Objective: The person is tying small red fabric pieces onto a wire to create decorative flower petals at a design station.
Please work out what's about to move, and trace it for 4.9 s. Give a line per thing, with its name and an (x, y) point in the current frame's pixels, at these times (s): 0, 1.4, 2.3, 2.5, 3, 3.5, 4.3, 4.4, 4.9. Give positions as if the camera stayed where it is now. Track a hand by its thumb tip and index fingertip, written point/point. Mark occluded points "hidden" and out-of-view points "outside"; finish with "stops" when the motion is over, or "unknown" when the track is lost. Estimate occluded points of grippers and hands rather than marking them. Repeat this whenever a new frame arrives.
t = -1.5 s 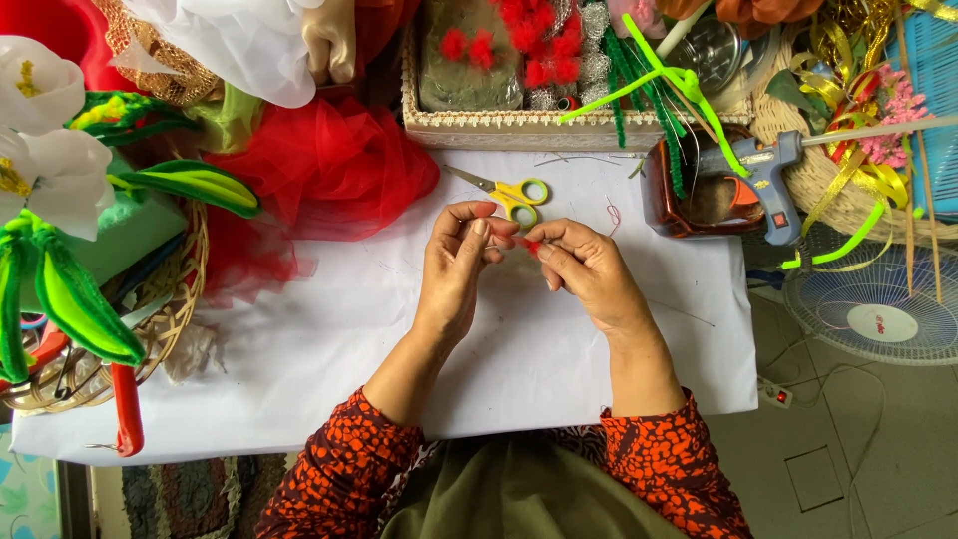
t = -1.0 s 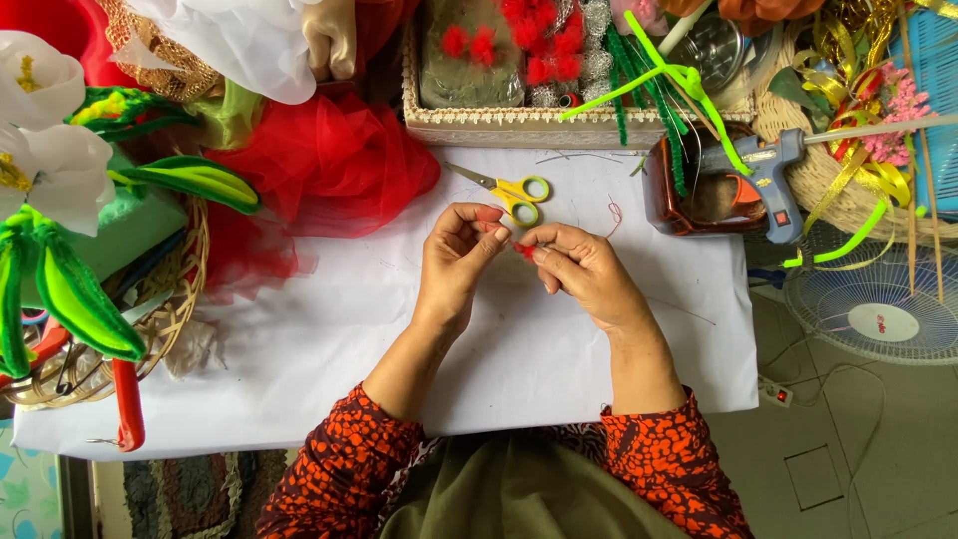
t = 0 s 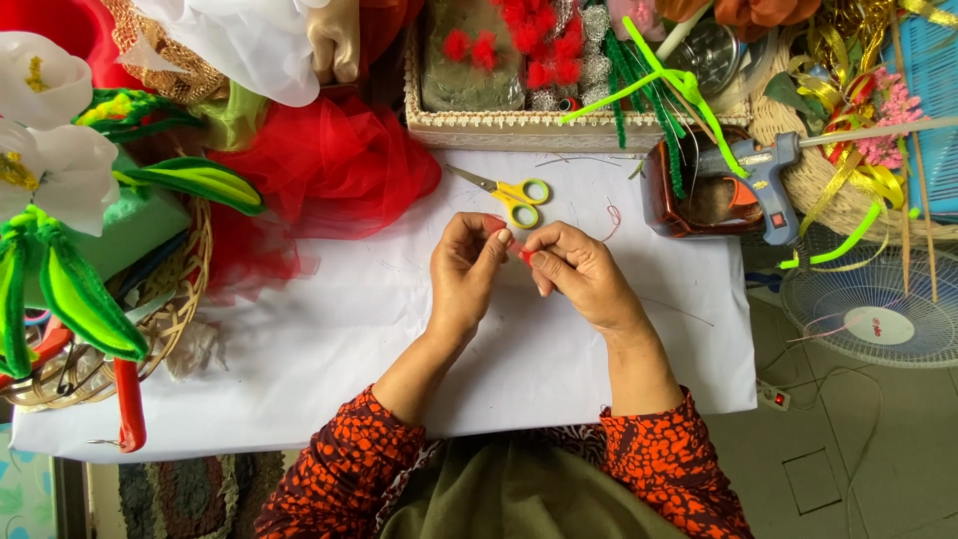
small red fabric piece on thin wire: (525, 255) (538, 347) (540, 350) (534, 356) (544, 376) (538, 379) (545, 380) stops
left hand: (509, 229)/(501, 229) (524, 316)/(540, 306) (540, 353)/(538, 350) (523, 345)/(527, 337) (523, 347)/(523, 342) (531, 362)/(533, 357) (546, 380)/(551, 378) (539, 376)/(540, 374) (528, 365)/(528, 353)
right hand: (533, 253)/(523, 249) (548, 348)/(534, 346) (553, 349)/(536, 333) (544, 357)/(527, 353) (553, 374)/(535, 363) (545, 376)/(532, 372) (553, 374)/(537, 358) (551, 380)/(533, 372) (554, 387)/(538, 376)

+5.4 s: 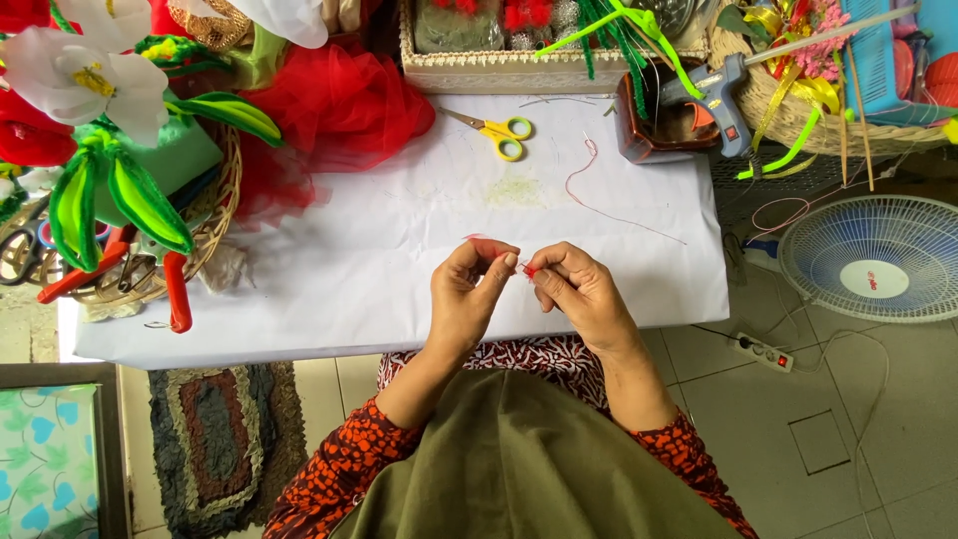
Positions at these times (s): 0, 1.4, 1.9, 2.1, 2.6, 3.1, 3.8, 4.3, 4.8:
small red fabric piece on thin wire: (527, 271) (525, 176) (514, 140) (502, 141) (509, 149) (517, 148) (525, 142) (513, 146) (507, 149)
left hand: (517, 255)/(515, 249) (508, 158)/(510, 153) (510, 136)/(513, 131) (488, 129)/(494, 126) (491, 128)/(490, 125) (473, 121)/(495, 132) (497, 153)/(509, 149) (489, 130)/(515, 149) (482, 135)/(490, 133)
right hand: (534, 270)/(528, 269) (531, 177)/(527, 177) (524, 140)/(512, 120) (517, 148)/(507, 138) (516, 153)/(507, 143) (526, 149)/(515, 139) (533, 142)/(524, 133) (521, 146)/(508, 136) (520, 157)/(509, 144)

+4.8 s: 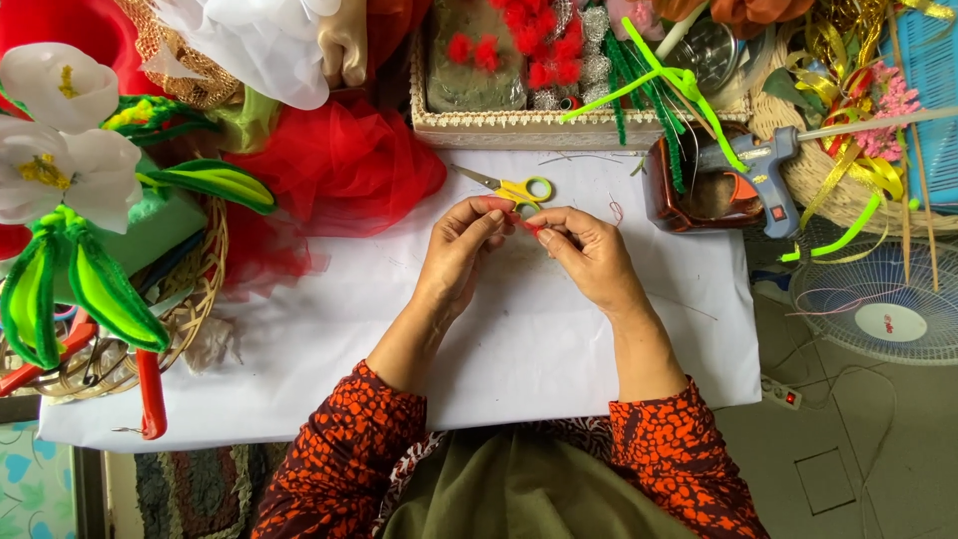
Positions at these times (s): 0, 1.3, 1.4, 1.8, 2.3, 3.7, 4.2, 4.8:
small red fabric piece on thin wire: (528, 226) (528, 238) (528, 238) (533, 235) (534, 234) (538, 235) (537, 243) (537, 246)
left hand: (502, 211)/(510, 206) (511, 213)/(510, 219) (513, 216)/(509, 220) (504, 212)/(503, 213) (515, 217)/(511, 217) (520, 220)/(518, 216) (535, 231)/(531, 228) (536, 236)/(527, 237)
right hand: (543, 235)/(531, 221) (537, 234)/(532, 234) (537, 234)/(532, 234) (542, 235)/(537, 234) (545, 234)/(539, 236) (546, 234)/(535, 228) (540, 244)/(535, 240) (540, 244)/(539, 244)

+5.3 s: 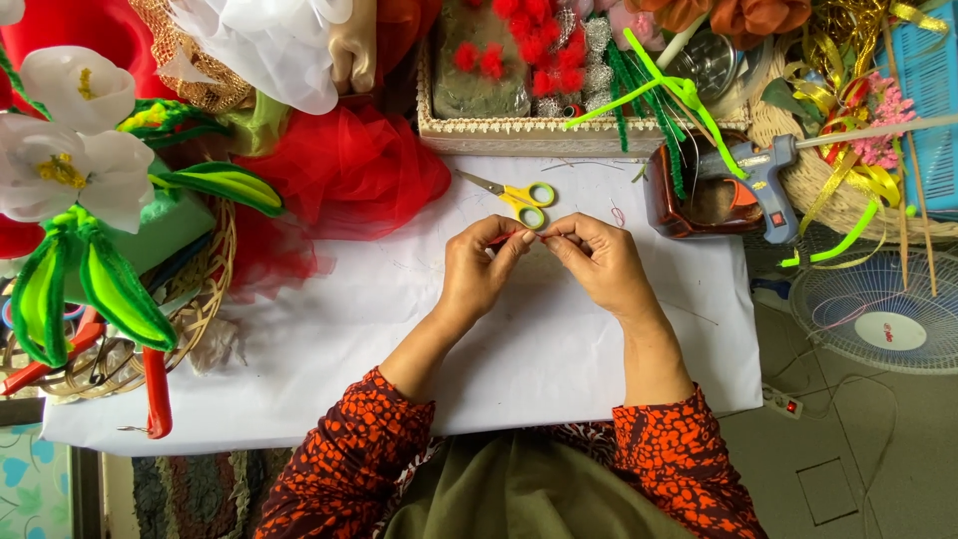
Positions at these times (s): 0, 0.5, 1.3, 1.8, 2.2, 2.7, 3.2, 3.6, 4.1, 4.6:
left hand: (534, 233)/(529, 238) (528, 226)/(527, 235) (526, 227)/(520, 234) (543, 237)/(536, 241) (516, 214)/(528, 224) (519, 225)/(515, 221) (533, 235)/(531, 219) (514, 223)/(509, 217) (511, 220)/(506, 219) (529, 233)/(520, 229)

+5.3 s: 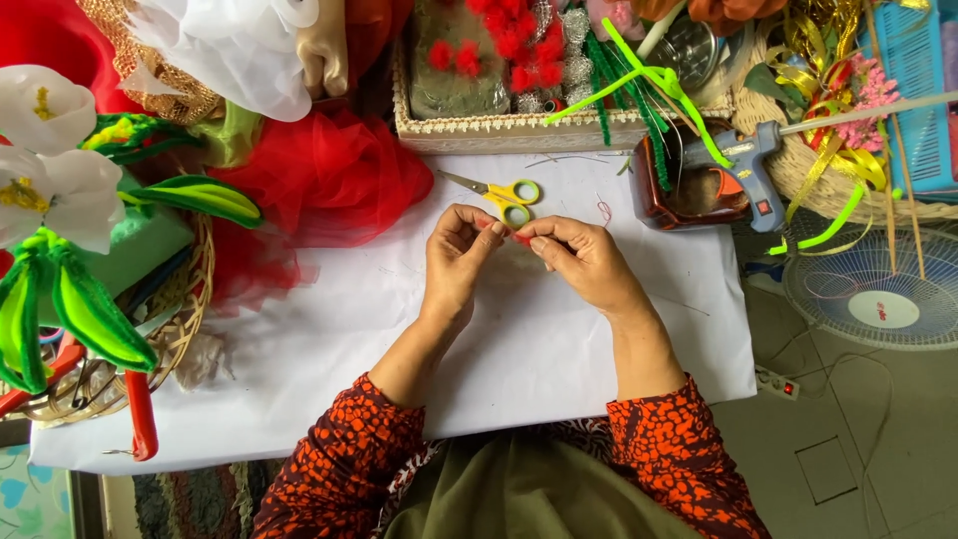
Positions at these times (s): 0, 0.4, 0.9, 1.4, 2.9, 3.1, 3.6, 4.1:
left hand: (503, 223)/(493, 222) (519, 234)/(508, 230) (505, 230)/(502, 217) (499, 219)/(512, 211) (523, 239)/(517, 234) (517, 234)/(514, 228) stops

